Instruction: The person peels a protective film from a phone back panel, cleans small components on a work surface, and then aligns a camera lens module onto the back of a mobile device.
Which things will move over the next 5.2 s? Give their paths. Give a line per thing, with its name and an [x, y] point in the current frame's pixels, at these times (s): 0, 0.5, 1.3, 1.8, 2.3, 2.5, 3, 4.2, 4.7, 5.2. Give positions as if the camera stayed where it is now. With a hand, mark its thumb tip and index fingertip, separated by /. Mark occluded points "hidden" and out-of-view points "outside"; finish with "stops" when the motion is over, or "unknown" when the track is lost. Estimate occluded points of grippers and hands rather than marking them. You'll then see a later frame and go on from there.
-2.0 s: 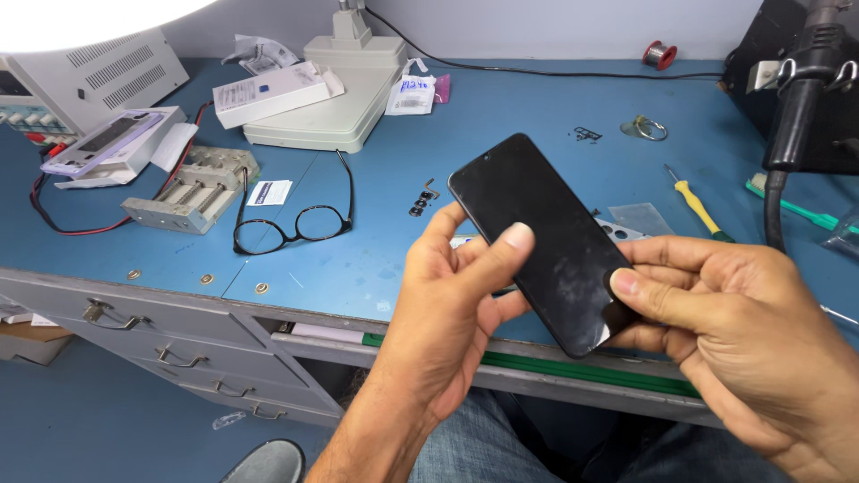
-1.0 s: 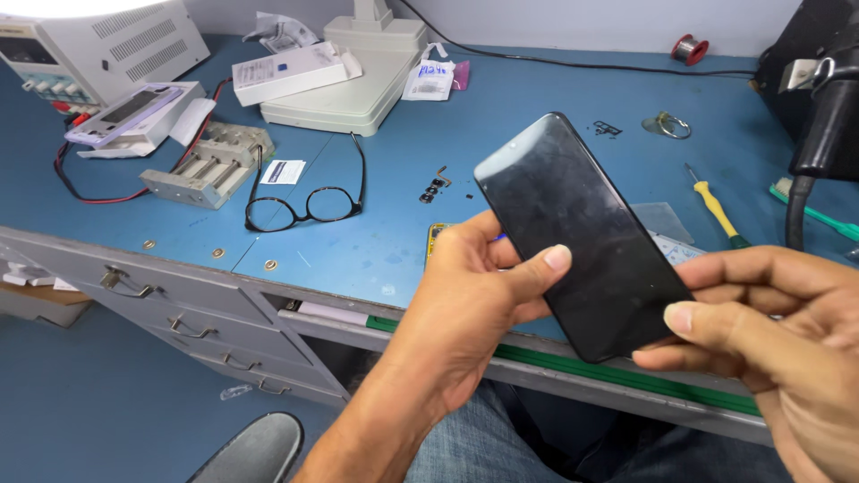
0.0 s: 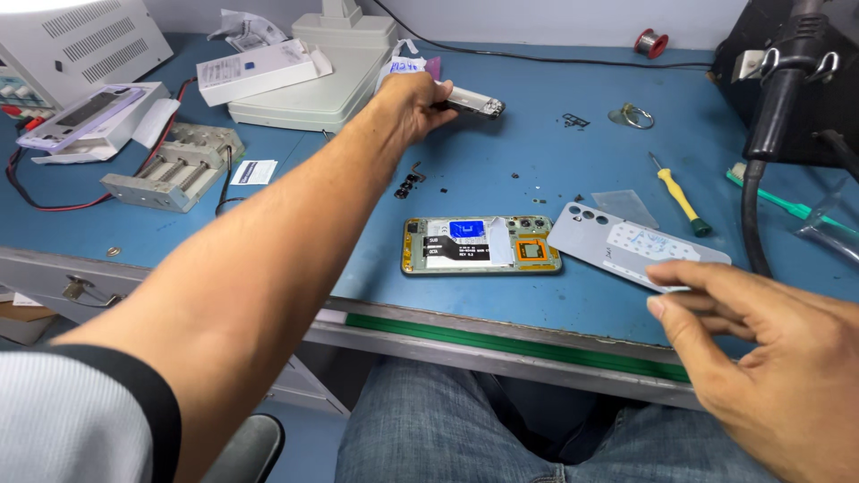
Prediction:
black phone screen assembly: [456, 99] [462, 121] [453, 123] stops
triple camera lens module: [408, 185] [408, 185] [408, 185] [413, 182] [432, 199] [454, 221] [475, 228] [511, 216] [518, 203] [585, 135]
left hand: [448, 83]/[446, 87] [426, 111]/[412, 120] [475, 234]/[502, 231] [395, 191]/[364, 159] [411, 220]/[363, 150] [422, 239]/[375, 160] [450, 229]/[386, 120] [491, 231]/[419, 77] [494, 213]/[424, 55] [454, 137]/[399, 56]
right hand: [660, 300]/[657, 261] [646, 311]/[637, 278] [593, 283]/[609, 193] [646, 273]/[660, 234] [525, 221]/[525, 183] [488, 238]/[480, 198] [516, 244]/[509, 211] [556, 225]/[573, 212] [566, 218]/[591, 159] [798, 36]/[800, 25]

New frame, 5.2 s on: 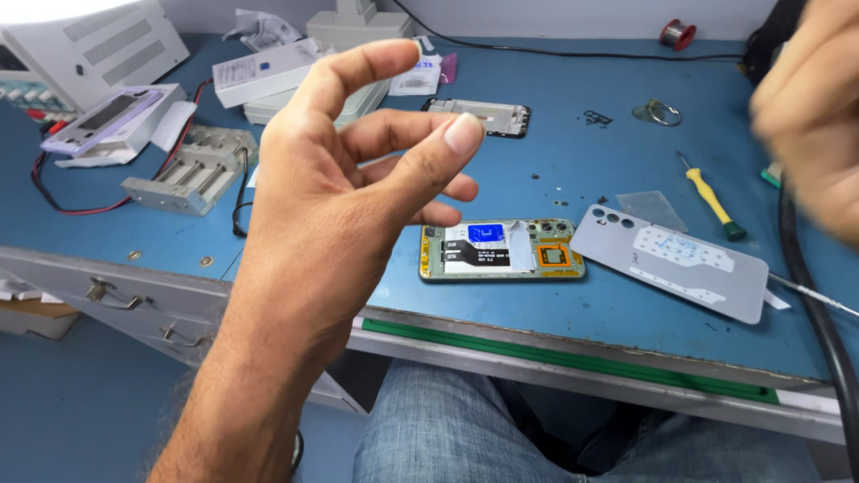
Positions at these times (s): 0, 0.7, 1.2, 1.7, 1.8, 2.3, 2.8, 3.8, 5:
phone body with exposed battery: [502, 251] [502, 251] [502, 251] [502, 251] [502, 251] [502, 251] [502, 251] [502, 251] [486, 230]
triple camera lens module: [609, 128] [700, 34] [586, 135] [566, 179] [566, 185] [569, 198] [575, 197] [568, 242] [600, 228]
left hand: [469, 133]/[410, 51] [588, 59]/outside [556, 129]/[572, 85] [550, 176]/[542, 147] [552, 189]/[540, 164] [562, 210]/[540, 187] [551, 205]/[548, 186] [571, 248]/[559, 237] [527, 245]/[492, 230]
right hand: [842, 15]/[846, 2] [761, 41]/[697, 73] [646, 140]/[598, 156] [599, 186]/[587, 175] [591, 188]/[584, 175] [597, 191]/[593, 183] [600, 194]/[596, 179] [577, 267]/[568, 235] [618, 230]/[607, 213]

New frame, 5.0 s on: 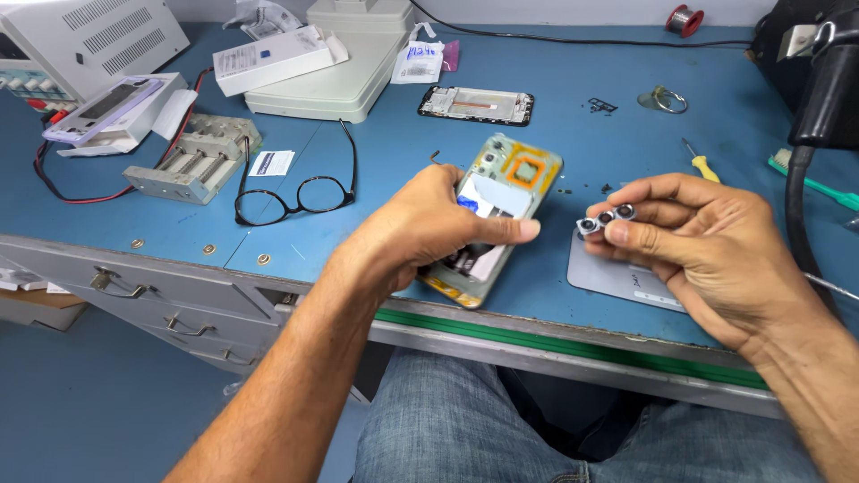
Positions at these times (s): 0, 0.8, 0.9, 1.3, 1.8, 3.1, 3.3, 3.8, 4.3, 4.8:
phone body with exposed battery: [491, 220] [554, 252] [559, 255] [565, 259] [578, 272] [575, 284] [578, 284] [581, 264] stops
triple camera lens module: [605, 219] [656, 137] [651, 135] [643, 126] [596, 161] [586, 185] [592, 184] [603, 143] stops
left hand: [532, 235]/[496, 221] [542, 190]/[536, 223] [547, 196]/[544, 229] [554, 195]/[553, 223] [567, 208]/[558, 226] [584, 213]/[534, 253] [585, 222]/[536, 257] [562, 193]/[538, 221] [554, 182]/[541, 220] [542, 187]/[545, 215]
right hand: [622, 221]/[612, 204] [677, 151]/[672, 120] [672, 148]/[667, 115] [672, 133]/[658, 103] [634, 160]/[610, 133] [615, 194]/[606, 158] [623, 196]/[610, 158] [614, 176]/[630, 135] [610, 177]/[627, 139] [609, 181]/[627, 140]

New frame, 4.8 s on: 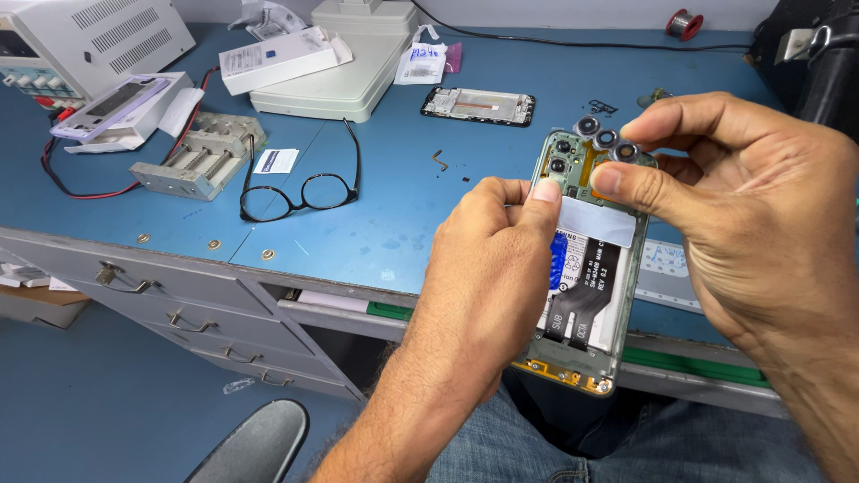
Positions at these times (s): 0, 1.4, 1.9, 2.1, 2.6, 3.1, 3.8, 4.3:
phone body with exposed battery: [584, 260] [599, 282] [597, 285] [601, 288] [616, 301] [618, 313] [605, 303] [608, 317]
triple camera lens module: [605, 138] [590, 171] [587, 183] [594, 186] [615, 196] [620, 212] [618, 208] [616, 216]
left hand: [544, 183]/[546, 212] [561, 202]/[562, 209] [580, 200]/[551, 215] [592, 202]/[563, 225] [604, 212]/[589, 228] [608, 221]/[592, 234] [614, 219]/[603, 231] [603, 226]/[584, 262]
right hand: [610, 178]/[628, 137] [621, 155]/[602, 142] [619, 173]/[603, 155] [628, 178]/[618, 146] [651, 186]/[624, 160] [667, 184]/[639, 186] [669, 176]/[625, 169] [650, 180]/[625, 195]

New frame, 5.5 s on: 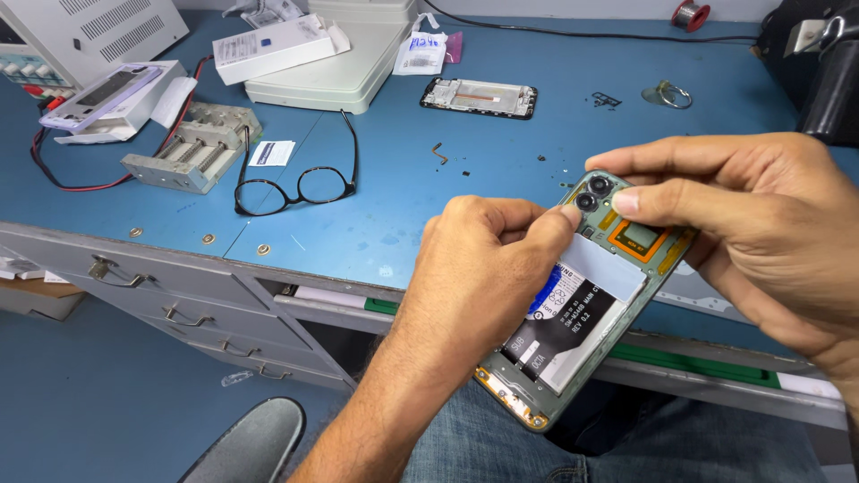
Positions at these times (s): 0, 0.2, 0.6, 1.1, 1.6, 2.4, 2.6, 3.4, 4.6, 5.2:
phone body with exposed battery: [585, 298] [586, 298] [578, 297] [580, 262] [594, 261] [593, 277] [598, 277] [603, 284] [503, 189] [523, 211]
phone back cover: [687, 287] [687, 287] [687, 287] [687, 287] hidden hidden hidden hidden [707, 229] [536, 159]
triple camera lens module: [587, 201] [588, 201] [579, 205] [556, 181] [554, 181] [558, 196] [560, 197] [571, 202] [462, 139] [476, 146]
left hand: [569, 212]/[561, 246] [577, 213]/[565, 237] [562, 214]/[554, 235] [540, 230]/[551, 215] [553, 226]/[562, 219] [553, 241]/[566, 229] [556, 244]/[572, 236] [562, 253]/[574, 243] [467, 174]/[482, 167] [505, 180]/[509, 157]
right hand: [639, 187]/[602, 177] [625, 192]/[598, 178] [615, 199]/[585, 182] [601, 201]/[593, 155] [581, 188]/[581, 148] [574, 155]/[568, 188] [592, 137]/[571, 183] [589, 139]/[582, 196] [744, 254]/[732, 240] [510, 229]/[547, 146]

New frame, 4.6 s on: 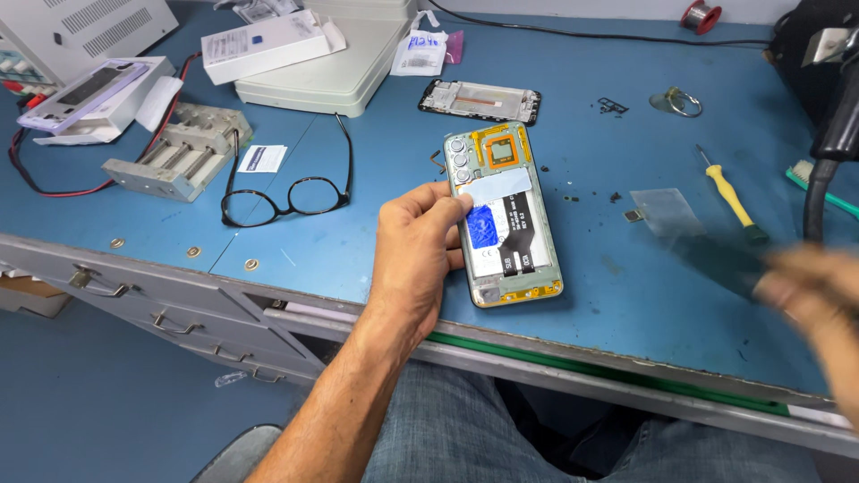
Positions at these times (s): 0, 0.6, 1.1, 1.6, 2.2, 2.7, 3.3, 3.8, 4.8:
phone body with exposed battery: [503, 215] [525, 239] [534, 224] [524, 212] [537, 204] [551, 208] [566, 212] [565, 200] [564, 218]
phone back cover: [725, 263] [545, 202] [534, 214] [521, 197] hidden hidden hidden hidden hidden
triple camera lens module: [459, 160] [474, 167] [487, 174] [482, 164] hidden hidden hidden hidden hidden
left hand: [464, 199]/[481, 189] [506, 207]/[510, 178] [498, 197]/[504, 185] [497, 187]/[502, 180] [504, 162]/[510, 169] [518, 153]/[525, 169] [524, 175]/[543, 165] [520, 174]/[534, 141] [525, 175]/[537, 167]
right hand: [763, 288]/[749, 270] [511, 261]/[552, 170] [500, 295]/[526, 198] [530, 287]/[527, 184] [563, 218]/[547, 179] [586, 206]/[584, 176] [602, 214]/[600, 182] [602, 212]/[606, 171] [558, 183]/[583, 88]

